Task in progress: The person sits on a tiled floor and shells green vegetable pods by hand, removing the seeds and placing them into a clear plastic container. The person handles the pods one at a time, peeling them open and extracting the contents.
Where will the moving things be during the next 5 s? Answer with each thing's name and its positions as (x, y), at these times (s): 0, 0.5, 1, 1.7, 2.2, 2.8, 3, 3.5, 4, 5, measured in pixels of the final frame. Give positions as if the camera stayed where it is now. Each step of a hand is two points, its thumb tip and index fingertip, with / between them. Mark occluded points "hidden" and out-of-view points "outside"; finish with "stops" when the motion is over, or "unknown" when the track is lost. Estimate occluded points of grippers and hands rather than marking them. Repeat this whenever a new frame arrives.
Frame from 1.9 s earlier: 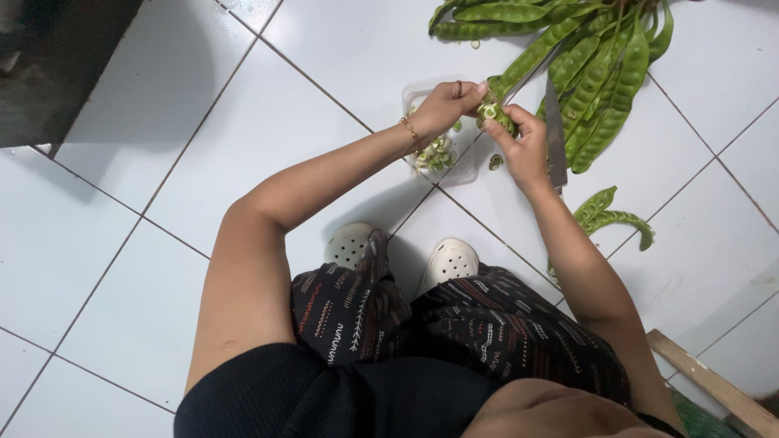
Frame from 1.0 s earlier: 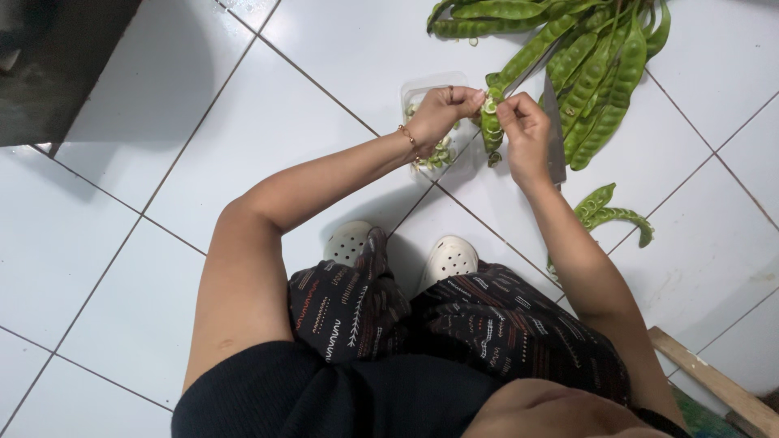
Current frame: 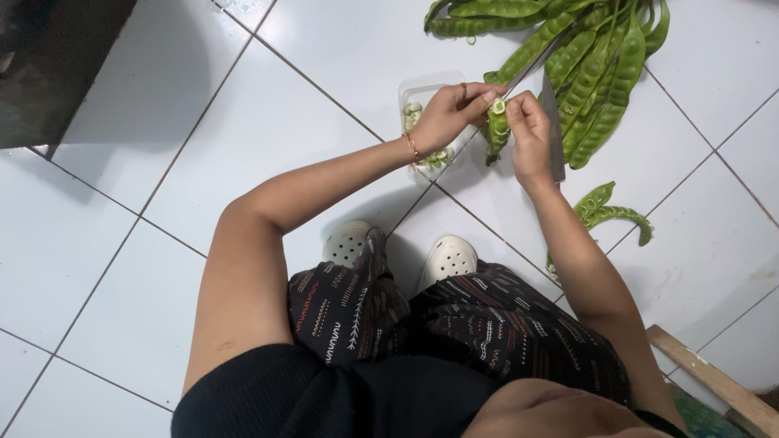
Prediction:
split green bean pod: (497, 127) (490, 125) (487, 128) (485, 130) (485, 133) (483, 138) (484, 138) (485, 137) (482, 207) (477, 137)
green bean seed with pale skin: hidden hidden hidden hidden hidden (484, 111) (484, 111) (486, 117) (455, 125) hidden
left hand: (492, 96)/(505, 92) (487, 96)/(489, 104) (490, 93)/(483, 105) (492, 93)/(485, 103) (487, 93)/(483, 105) (483, 96)/(476, 114) (482, 96)/(478, 115) (476, 106)/(476, 123) (487, 174)/(480, 185) (458, 102)/(464, 115)
right hand: (512, 101)/(506, 116) (494, 112)/(498, 91) (496, 113)/(501, 103) (498, 114)/(501, 110) (495, 114)/(497, 112) (491, 116)/(495, 115) (492, 114)/(496, 115) (494, 106)/(498, 105) (459, 130)/(459, 120) (476, 148)/(480, 137)

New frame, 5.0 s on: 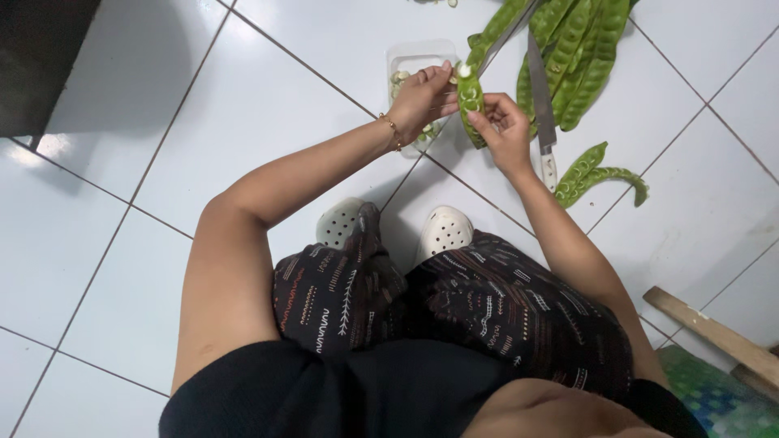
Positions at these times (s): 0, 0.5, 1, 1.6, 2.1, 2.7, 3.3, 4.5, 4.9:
split green bean pod: (471, 102) (469, 106) (491, 109) (533, 117) (580, 139) (566, 152) (560, 169) (581, 163) (581, 163)
clear plastic container: (421, 97) (421, 97) (421, 97) (421, 97) (421, 97) (421, 97) (421, 97) (423, 117) (423, 117)
small green pod scrap: (486, 124) (486, 124) (486, 124) (486, 124) (486, 124) (486, 124) (486, 124) (482, 111) (476, 62)
left hand: (449, 65)/(456, 79) (461, 112)/(461, 94) (460, 126)/(480, 71) (472, 133)/(503, 93) (457, 132)/(479, 113) (442, 138)/(467, 120) (429, 128)/(454, 108) (394, 109)/(406, 67) (394, 109)/(409, 67)
right hand: (471, 115)/(475, 101) (470, 115)/(472, 100) (478, 124)/(483, 110) (515, 124)/(517, 116) (574, 134)/(574, 129) (562, 141)/(568, 138) (554, 156)/(578, 151) (478, 114)/(470, 108) (467, 77)/(473, 71)

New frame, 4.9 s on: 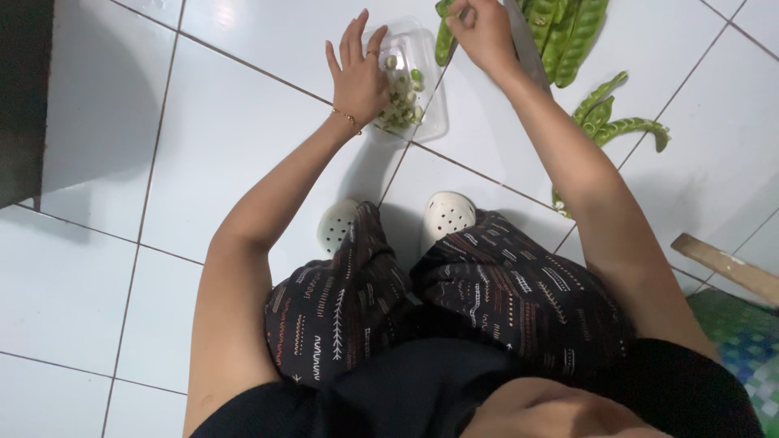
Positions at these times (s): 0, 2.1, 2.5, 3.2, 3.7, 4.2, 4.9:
split green bean pod: (593, 101) (593, 101) (593, 101) (593, 101) (593, 101) (593, 101) (587, 131)
small green pod scrap: (444, 8) hidden (465, 39) (595, 100) (608, 117) hidden hidden
left hand: (377, 80)/(380, 29) (386, 81)/(387, 32) (383, 84)/(386, 35) (378, 89)/(385, 43) (379, 91)/(382, 45) (377, 89)/(382, 47) (379, 88)/(377, 43)

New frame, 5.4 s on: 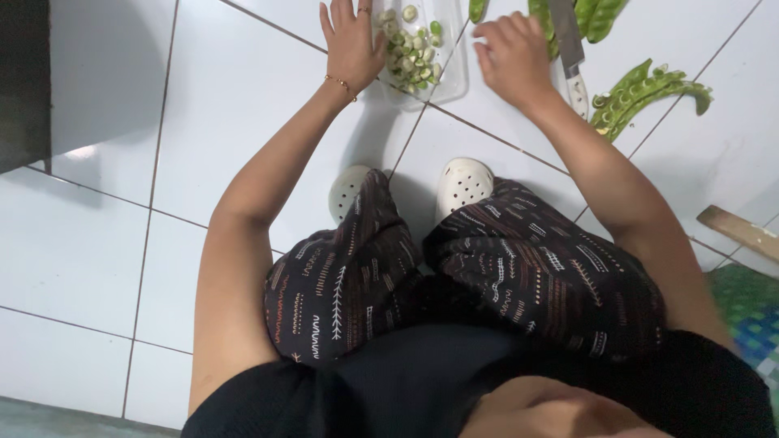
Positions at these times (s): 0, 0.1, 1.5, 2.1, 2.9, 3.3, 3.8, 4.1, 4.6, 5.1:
green bean seed with pale skin: (436, 28) (436, 28) (436, 28) (436, 28) (426, 23) (422, 20) (424, 17) stops
left hand: (381, 36)/outside (380, 36)/outside (420, 26)/(421, 5) (409, 11)/outside (405, 29)/(409, 21) (400, 44)/(408, 23) (397, 49)/(404, 39) (400, 45)/(408, 30) (422, 20)/(426, 4) (424, 17)/(428, 11)
right hand: (482, 48)/(481, 41) (466, 47)/(463, 40) (432, 25)/(434, 9) (445, 10)/(448, 6) (430, 34)/(428, 26) (426, 28)/(430, 11) (423, 29)/(435, 9) (427, 24)/(443, 1) (426, 25)/(436, 8) (442, 2)/(439, 2)

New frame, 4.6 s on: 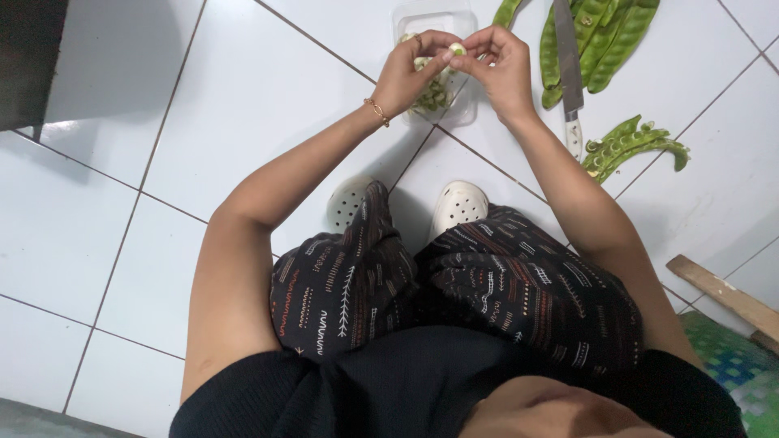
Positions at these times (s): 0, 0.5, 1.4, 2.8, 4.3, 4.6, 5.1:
green bean seed with pale skin: (456, 50) (460, 50) (463, 49) (468, 51) (470, 47) stops
right hand: (453, 60)/(465, 48) (474, 44)/(470, 43) (475, 45)/(478, 44) (482, 38)/(483, 40) (482, 46)/(484, 45) (478, 47)/(482, 42) (483, 39)/(482, 43)

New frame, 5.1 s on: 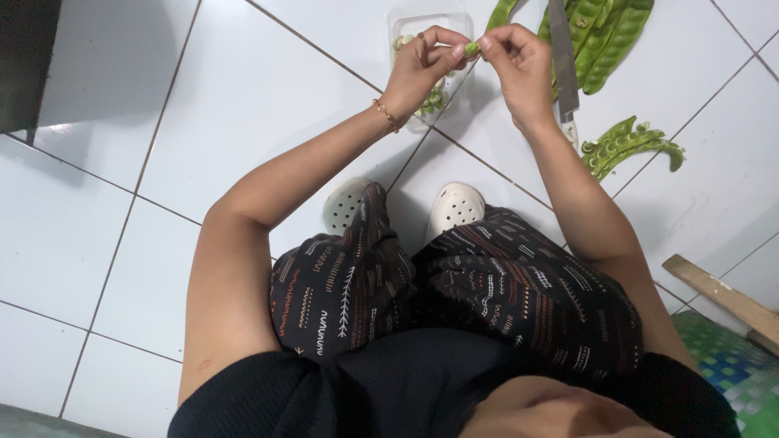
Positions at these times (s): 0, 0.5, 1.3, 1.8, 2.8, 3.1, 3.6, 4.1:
left hand: (460, 49)/(464, 48) (466, 56)/(467, 47) (465, 64)/(472, 33) (465, 64)/(471, 36) (454, 51)/(463, 43) (458, 53)/(460, 49) (454, 47)/(461, 43) (451, 46)/(460, 41)
right hand: (483, 41)/(482, 44) (477, 47)/(481, 46) (489, 40)/(491, 40) (495, 37)/(495, 37) (473, 50)/(481, 45) (472, 54)/(480, 50) (479, 51)/(486, 51) (479, 52)/(486, 52)

